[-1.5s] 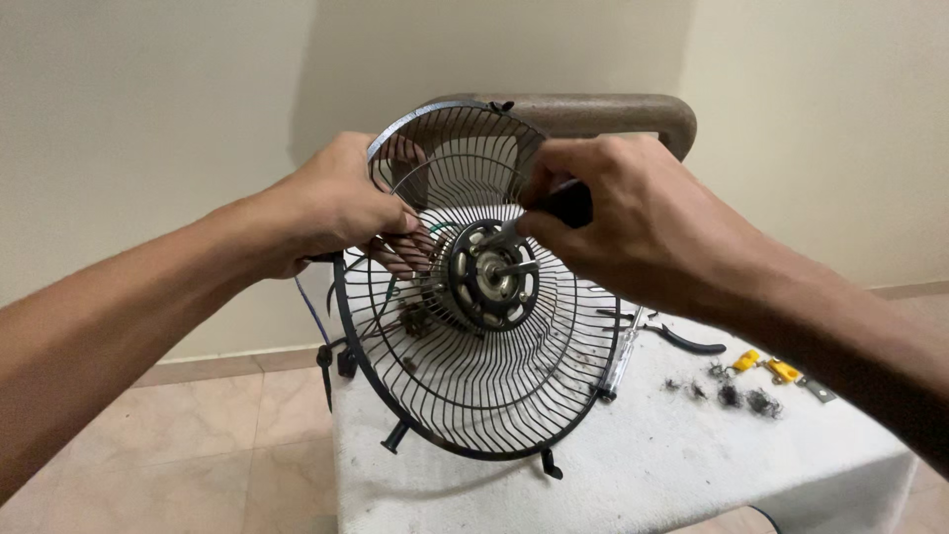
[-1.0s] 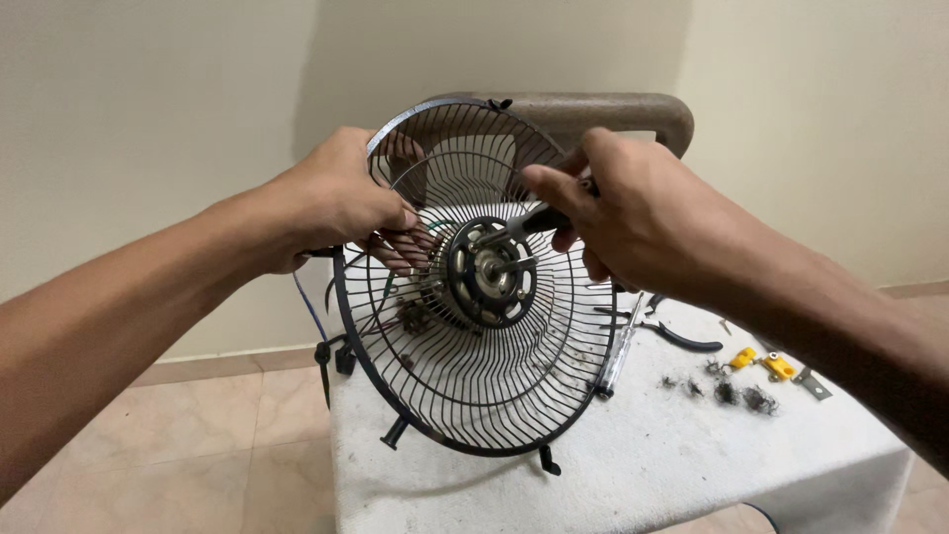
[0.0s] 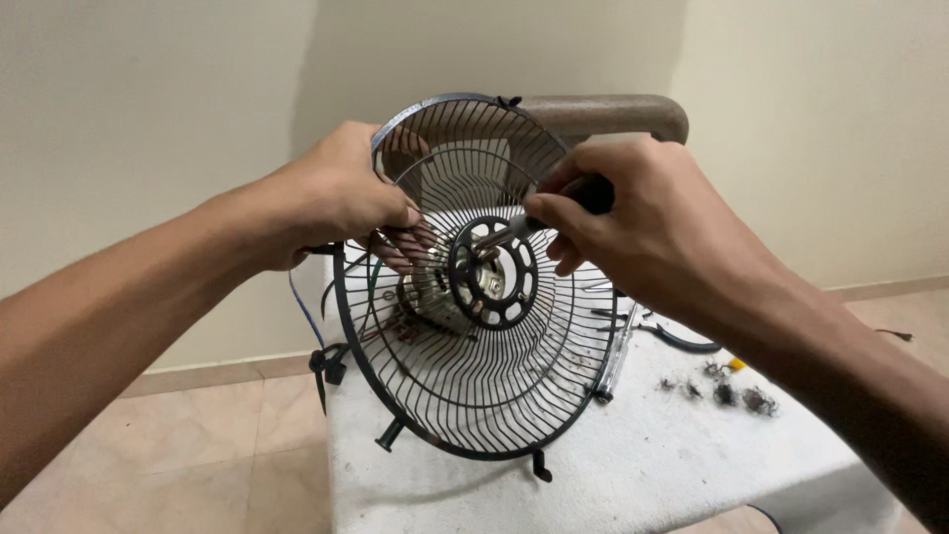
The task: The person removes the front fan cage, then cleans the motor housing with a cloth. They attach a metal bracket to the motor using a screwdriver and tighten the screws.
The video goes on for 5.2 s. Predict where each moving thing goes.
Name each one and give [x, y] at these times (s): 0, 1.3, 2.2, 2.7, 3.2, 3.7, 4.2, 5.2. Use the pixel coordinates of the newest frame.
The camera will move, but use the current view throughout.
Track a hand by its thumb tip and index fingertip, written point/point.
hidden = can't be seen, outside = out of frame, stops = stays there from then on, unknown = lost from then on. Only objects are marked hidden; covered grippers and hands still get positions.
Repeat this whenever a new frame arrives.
black wire fan cage: [486, 274] [488, 273] [503, 280] [522, 281] [542, 282] [593, 255] [496, 139] [561, 211]
black and grey screwdriver: [540, 218] [667, 355] stops
small metal screw: [476, 254] [463, 245] [484, 240] [530, 241] [577, 242] [625, 243] hidden hidden
left hand: [412, 211]/[414, 174] [384, 228]/[389, 236] [401, 246]/[413, 228] [464, 234]/[487, 190] [525, 233]/[502, 165] [591, 162]/[567, 161] [395, 78]/[394, 89] [465, 222]/[437, 207]
right hand: [549, 211]/[551, 209] [636, 274]/[630, 259] [487, 253]/[497, 241] [526, 267]/[539, 267] [551, 262]/[558, 252] [642, 216]/[614, 220] [634, 359]/[634, 369] [741, 301]/[744, 287]

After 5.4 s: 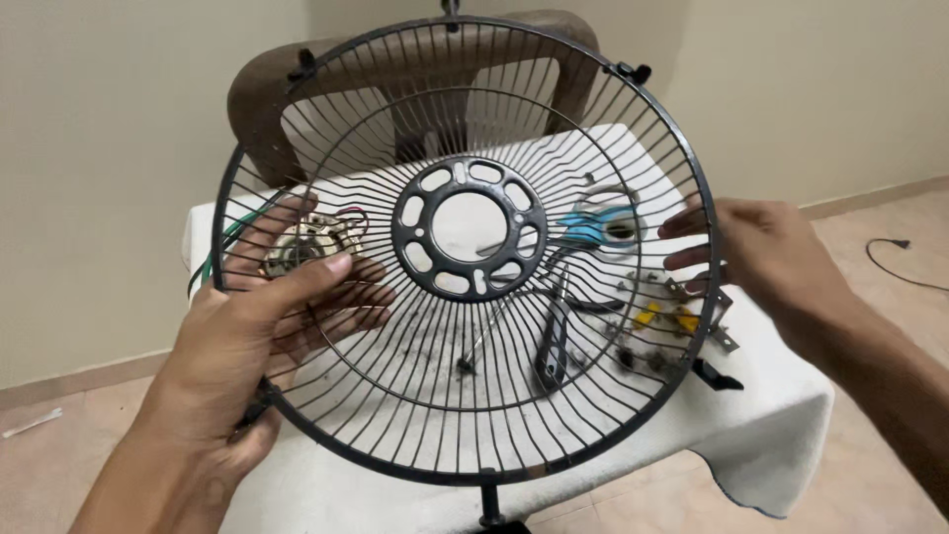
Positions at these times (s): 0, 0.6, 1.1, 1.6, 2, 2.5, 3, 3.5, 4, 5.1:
black wire fan cage: [469, 230] [720, 333] [808, 483] [602, 487] [696, 454] [702, 432] [624, 434] hidden hidden hidden
brass-coloured fan motor with wires: [314, 260] [314, 260] [314, 260] [314, 260] [314, 260] [314, 260] [314, 260] [314, 260] [314, 260] [308, 319]
left hand: [344, 253]/[318, 208] [587, 280]/[575, 229] [681, 413]/[666, 338] [485, 381]/[477, 393] [430, 429]/[434, 435] [427, 458]/[449, 459] [377, 476]/[394, 475] [328, 473]/[348, 478] [292, 411]/[336, 421] [223, 355]/[253, 336]
right hand: [691, 198]/[662, 215] outside/[909, 379] outside outside [794, 508]/[828, 508] [753, 434]/[742, 425] [600, 524]/[593, 528] [567, 491]/[552, 494] [438, 414]/[433, 425] [287, 375]/[337, 263]

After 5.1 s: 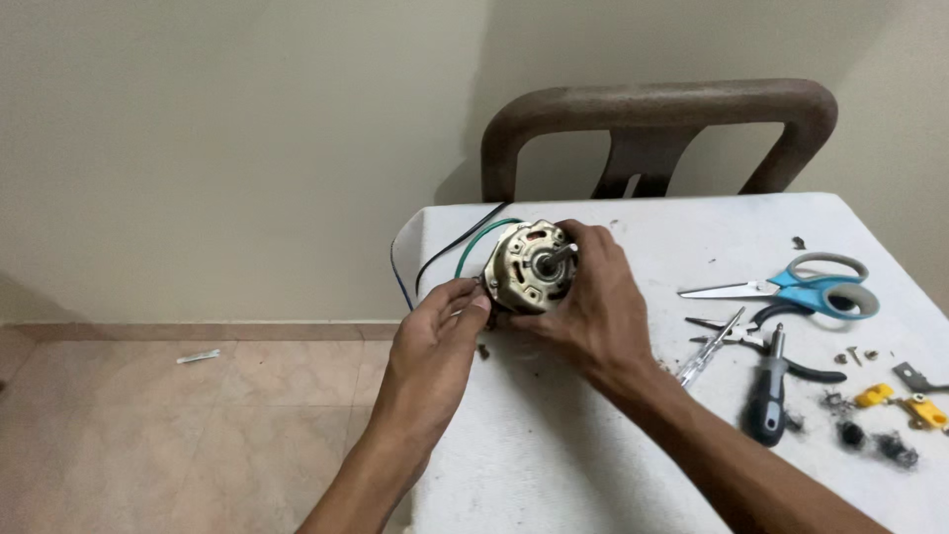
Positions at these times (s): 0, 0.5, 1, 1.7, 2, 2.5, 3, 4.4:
brass-coloured fan motor with wires: [534, 268] [608, 274] [589, 250] [570, 367] [580, 375] [590, 367] [570, 374] [630, 280]
left hand: [484, 290]/[471, 283] [462, 336]/[442, 311] [430, 324]/[423, 316] [446, 297]/[446, 308] [457, 320]/[447, 319] [620, 434]/[516, 305] [607, 439]/[545, 321] [690, 274]/[582, 256]
right hand: [504, 322]/[558, 219] [662, 262]/[616, 250] [603, 284]/[604, 219] [575, 430]/[563, 298] [588, 441]/[613, 303] [645, 394]/[649, 327] [577, 381]/[596, 308] [653, 282]/[634, 279]

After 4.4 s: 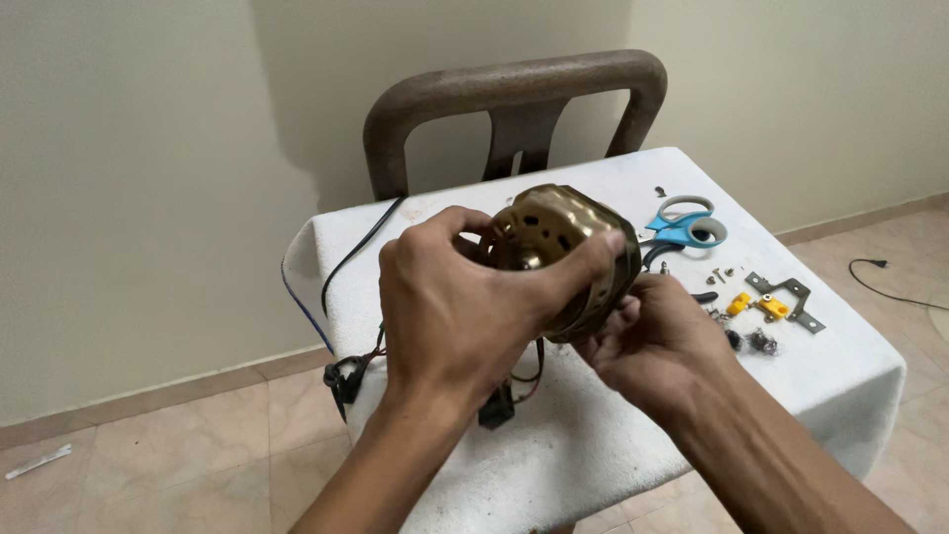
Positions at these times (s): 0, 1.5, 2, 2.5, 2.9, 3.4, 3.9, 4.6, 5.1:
brass-coloured fan motor with wires: [560, 261] [584, 249] [516, 261] [563, 317] [697, 328] [838, 269] outside outside outside
white and blue towel cloth: [586, 341] [586, 341] [586, 341] [586, 341] [586, 341] [832, 360] outside [702, 300] [694, 306]
left hand: [601, 247]/[515, 243] [649, 310]/[528, 254] [501, 248]/[517, 305] [587, 390]/[523, 325] [734, 416]/[640, 300] [880, 339]/[809, 259] outside outside/[934, 278] [936, 339]/[893, 280]
right hand: [591, 262]/[574, 261] [593, 302]/[556, 305] [783, 418]/[769, 434] [688, 455]/[640, 452] [887, 519]/[825, 508] outside outside outside outside

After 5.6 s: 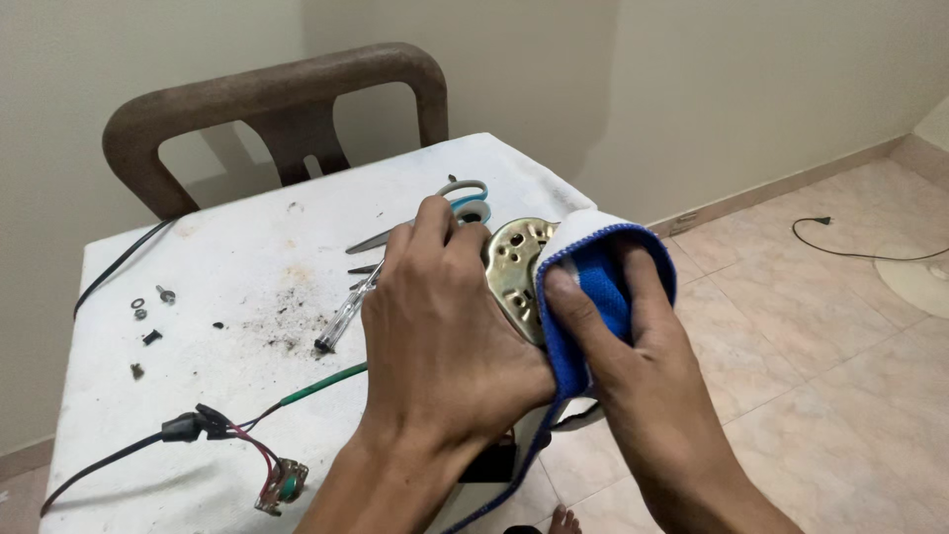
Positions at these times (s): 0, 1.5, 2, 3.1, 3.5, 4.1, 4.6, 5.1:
brass-coloured fan motor with wires: [534, 282] [490, 263] [486, 259] [498, 267] [498, 263] [486, 261] [461, 223] [470, 257]
white and blue towel cloth: [348, 326] [333, 325] [330, 322] [332, 323] [334, 320] [334, 323] [319, 325] [324, 319]
left hand: [549, 315]/[484, 262] [521, 324]/[472, 229] [526, 318]/[460, 236] [500, 319]/[474, 270] [503, 298]/[475, 263] [507, 313]/[478, 243] [511, 271]/[460, 199] [534, 315]/[468, 194]
right hand: [566, 290]/[588, 254] [660, 312]/[669, 282] [549, 292]/[536, 265] [534, 252]/[517, 237] [510, 254]/[491, 234] [517, 235]/[498, 215] [583, 253]/[574, 239] [570, 248]/[545, 233]

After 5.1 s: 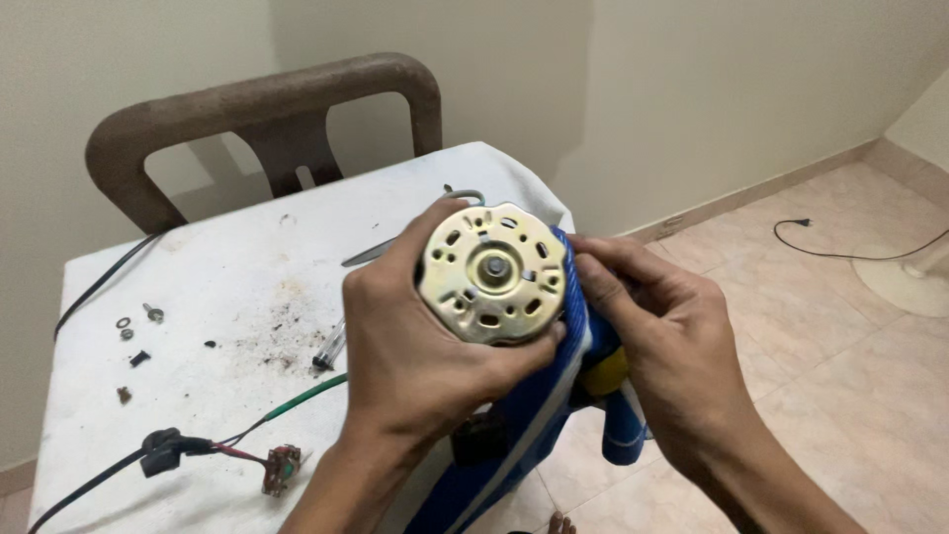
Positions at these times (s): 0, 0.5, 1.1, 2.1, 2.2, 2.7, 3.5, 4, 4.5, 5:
brass-coloured fan motor with wires: [491, 276] [402, 244] [421, 260] [420, 277] [433, 282] [423, 281] [422, 253] [414, 266] [435, 282] [437, 282]
white and blue towel cloth: [334, 338] [362, 348] [366, 358] [375, 360] [374, 359] [372, 361] [369, 351] [371, 350] [369, 353] [378, 355]
left hand: [557, 332]/[486, 213] [313, 200]/[430, 207] [359, 205]/[458, 232] [370, 219]/[424, 228] [378, 225]/[434, 234] [385, 238]/[426, 241] [444, 222]/[446, 225] [366, 207]/[437, 220] [406, 226]/[445, 240] [438, 212]/[451, 228]
right hand: [586, 264]/[558, 249] [565, 236]/[543, 218] [492, 229]/[473, 202] [497, 248]/[489, 232] [505, 229]/[496, 213] [476, 307]/[462, 285] [501, 235]/[496, 215] [524, 241]/[538, 202] [508, 280]/[518, 237] [488, 269]/[485, 226]

